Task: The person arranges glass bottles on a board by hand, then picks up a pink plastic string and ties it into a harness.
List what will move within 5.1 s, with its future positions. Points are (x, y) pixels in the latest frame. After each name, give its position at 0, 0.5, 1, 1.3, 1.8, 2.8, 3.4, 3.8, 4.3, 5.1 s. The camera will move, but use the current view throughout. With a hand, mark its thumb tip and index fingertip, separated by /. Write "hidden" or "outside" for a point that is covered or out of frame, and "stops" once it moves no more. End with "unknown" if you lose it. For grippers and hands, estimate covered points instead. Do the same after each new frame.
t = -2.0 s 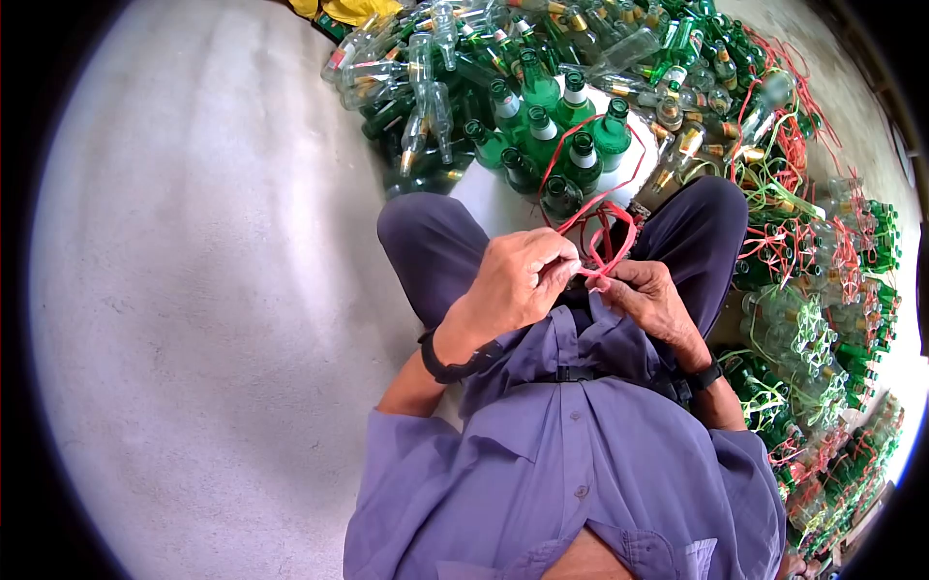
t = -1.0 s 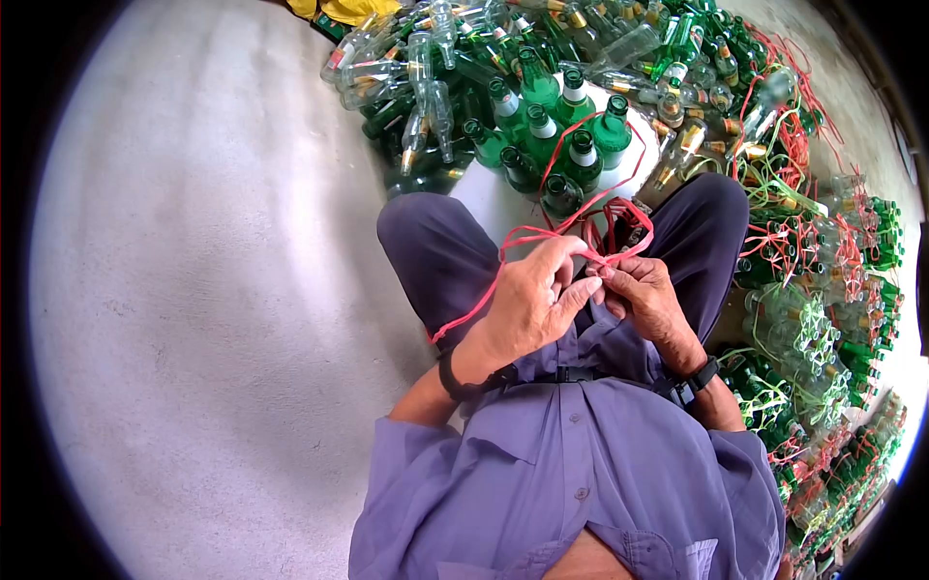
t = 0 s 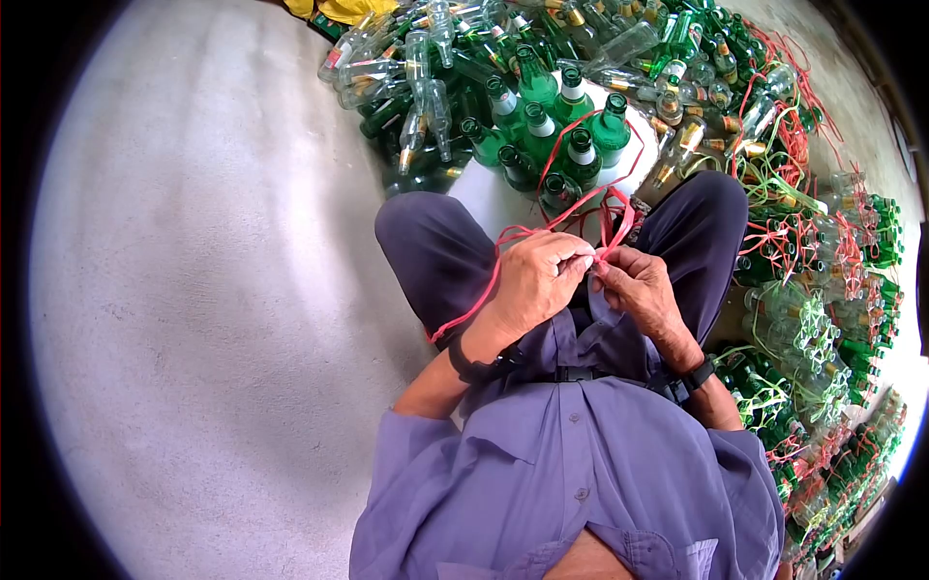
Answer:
left hand: (583, 255)/(588, 247) (587, 252)/(584, 247) (593, 261)/(592, 249) (592, 264)/(590, 256) (594, 265)/(589, 269) (583, 244)/(586, 263) (586, 261)/(592, 244) (596, 256)/(599, 212) (597, 268)/(606, 260) (595, 260)/(598, 257)
right hand: (601, 262)/(593, 267) (620, 253)/(612, 260) (610, 259)/(604, 272) (610, 264)/(607, 275) (613, 275)/(614, 284) (594, 275)/(596, 263) (612, 263)/(604, 278) (609, 268)/(601, 286) (608, 273)/(602, 294) (614, 283)/(612, 302)

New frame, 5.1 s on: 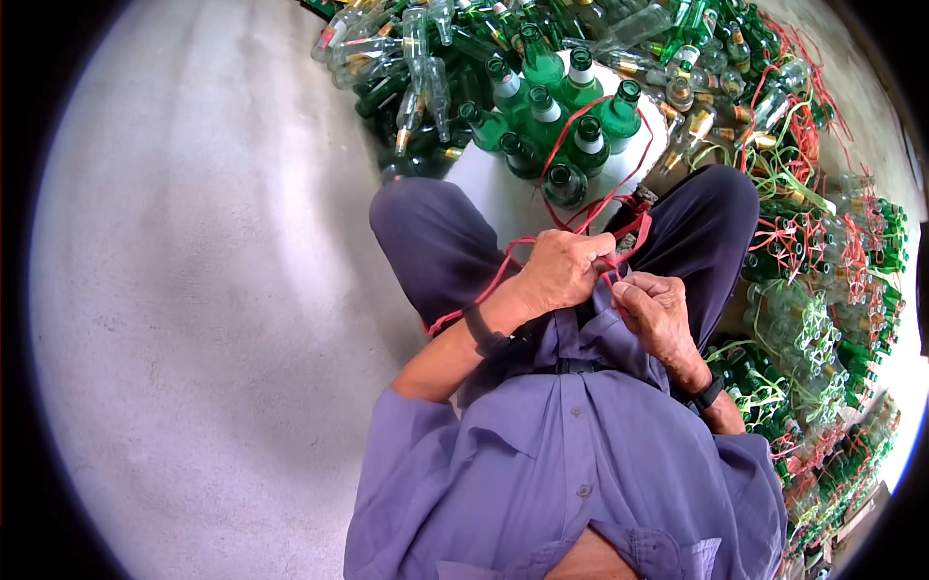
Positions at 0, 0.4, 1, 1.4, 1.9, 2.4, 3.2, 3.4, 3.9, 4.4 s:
pink plastic string: (617, 258) (616, 232) (606, 253) (607, 252) (602, 248) (610, 257) (609, 266) (607, 252) (606, 259) (621, 295)
left hand: (601, 258)/(604, 255) (599, 249)/(609, 239) (582, 245)/(593, 225) (591, 254)/(599, 239) (585, 243)/(588, 233) (596, 276)/(600, 264) (594, 267)/(584, 219) (606, 264)/(595, 232) (597, 268)/(578, 282) (608, 287)/(611, 262)
right hand: (621, 285)/(618, 305) (614, 274)/(612, 289) (613, 283)/(605, 291) (615, 276)/(606, 283) (612, 272)/(601, 277) (607, 269)/(594, 271) (601, 280)/(590, 283) (593, 290)/(587, 302) (596, 295)/(591, 306) (593, 310)/(589, 308)

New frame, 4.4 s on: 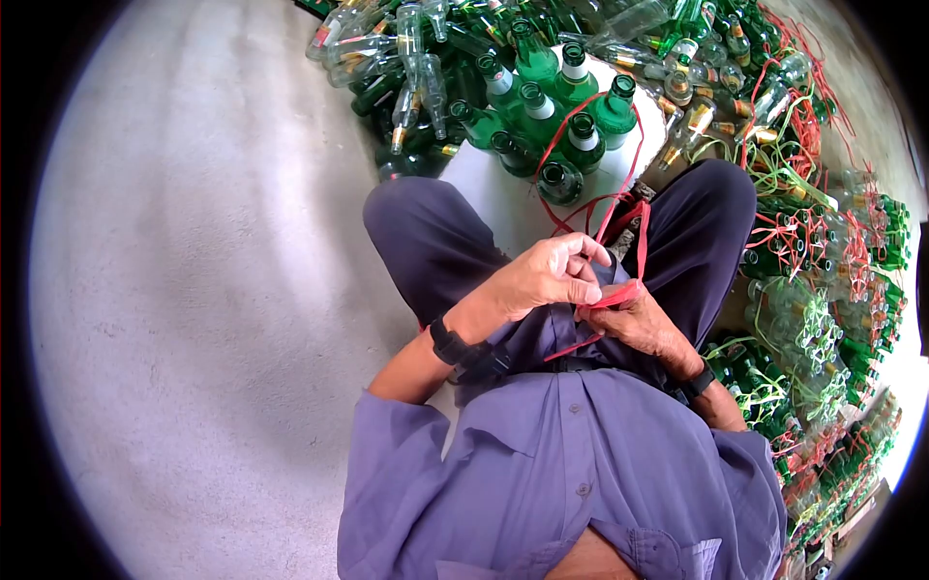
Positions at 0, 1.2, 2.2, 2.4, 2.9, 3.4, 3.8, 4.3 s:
pink plastic string: (615, 296) (605, 296) (619, 257) (633, 264) (612, 282) (611, 296) (621, 281) (621, 257)
left hand: (601, 289)/(605, 262) (580, 279)/(566, 303) (645, 284)/(619, 214) (647, 302)/(625, 263) (613, 313)/(613, 300) (588, 306)/(590, 296) (586, 293)/(588, 287) (555, 258)/(558, 254)
right hand: (587, 311)/(584, 308) (595, 326)/(603, 339) (667, 243)/(642, 228) (652, 258)/(628, 243) (659, 269)/(623, 265) (689, 250)/(665, 245) (797, 254)/(787, 261) (818, 323)/(812, 324)

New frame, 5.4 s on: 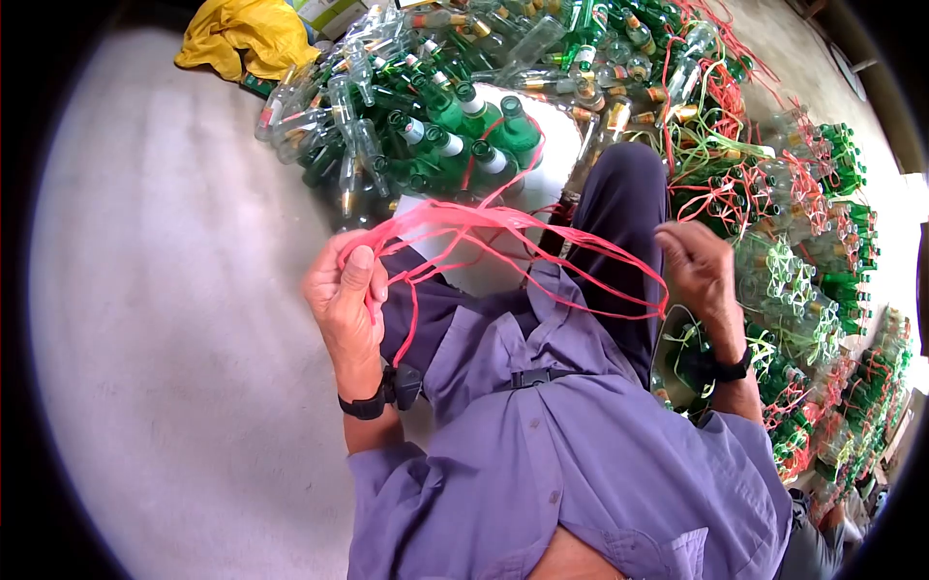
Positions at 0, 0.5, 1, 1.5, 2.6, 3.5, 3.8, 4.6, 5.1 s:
pink plastic string: (486, 219) (489, 244) (516, 216) (527, 224) (525, 218) (488, 215) (450, 210) (452, 190) (481, 182)
left hand: (359, 246)/(373, 237) (325, 238)/(354, 222) (241, 239)/(264, 231) (253, 219)/(279, 217) (274, 217)/(295, 218) (290, 212)/(311, 217) (304, 207)/(328, 214) (415, 198)/(434, 200) (440, 258)/(437, 249)
right hand: (660, 236)/(665, 224) (683, 243)/(688, 219) (796, 225)/(791, 228) (768, 263)/(766, 263) (749, 247)/(737, 231) (676, 246)/(688, 203) (570, 260)/(569, 188) (466, 195)/(453, 204) (518, 142)/(505, 164)

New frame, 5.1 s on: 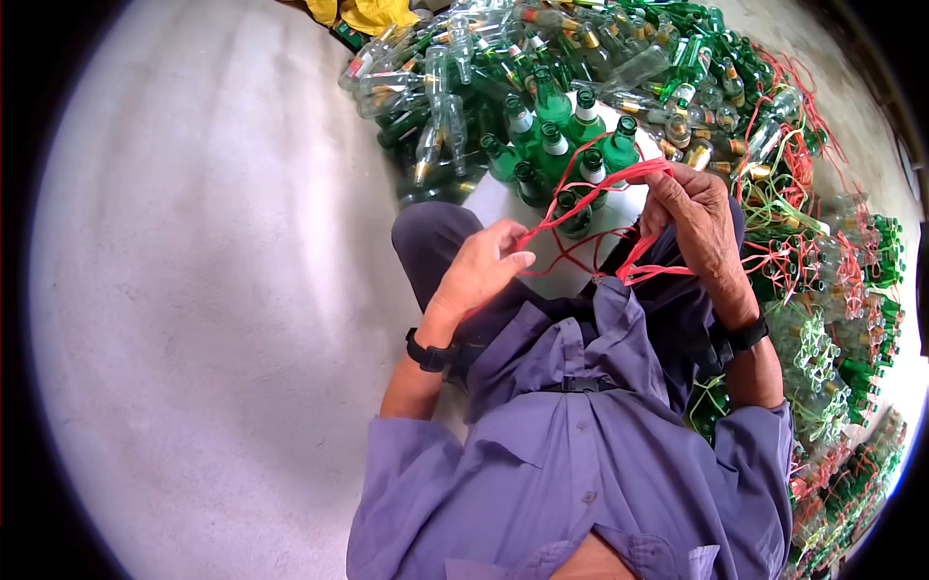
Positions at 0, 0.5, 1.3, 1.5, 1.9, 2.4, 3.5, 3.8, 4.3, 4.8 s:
pink plastic string: (598, 190) (604, 201) (649, 236) (658, 243) (646, 264) (503, 259) (640, 277) (643, 281) (618, 265) (599, 231)
left hand: (532, 250)/(528, 240) (564, 208)/(577, 201) (606, 252)/(617, 257) (603, 241)/(617, 240) (593, 251)/(604, 227) (456, 215)/(478, 175) (602, 311)/(610, 286) (581, 303)/(583, 281) (503, 268)/(505, 250) (396, 209)/(406, 207)
right hand: (653, 166)/(631, 180) (632, 210)/(624, 214) (736, 197)/(719, 181) (757, 342)/(730, 288) (710, 328)/(630, 272) (645, 305)/(604, 267) (757, 188)/(697, 187) (779, 195)/(730, 192) (812, 192)/(782, 183) (800, 201)/(792, 196)

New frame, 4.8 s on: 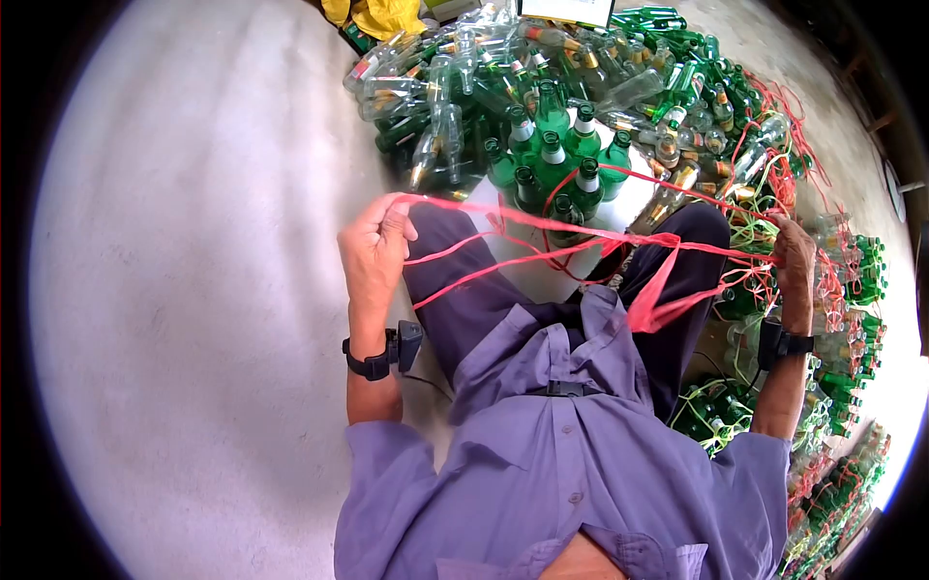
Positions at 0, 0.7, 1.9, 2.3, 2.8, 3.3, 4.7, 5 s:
pink plastic string: (595, 233) (589, 228) (628, 287) (611, 257) (612, 268) (623, 292) (624, 271) (606, 293)
left hand: (407, 197)/(415, 198) (290, 198)/(331, 199) (587, 282)/(594, 270) (503, 219)/(501, 220) (309, 210)/(312, 197) (593, 269)/(608, 240) (449, 171)/(463, 182) (447, 173)/(459, 186)
right hand: (782, 214)/(775, 210) (753, 232)/(744, 223) (737, 254)/(738, 251) (732, 259)/(728, 251) (738, 268)/(737, 265) (735, 269)/(734, 264) (727, 271)/(724, 269) (725, 272)/(723, 276)

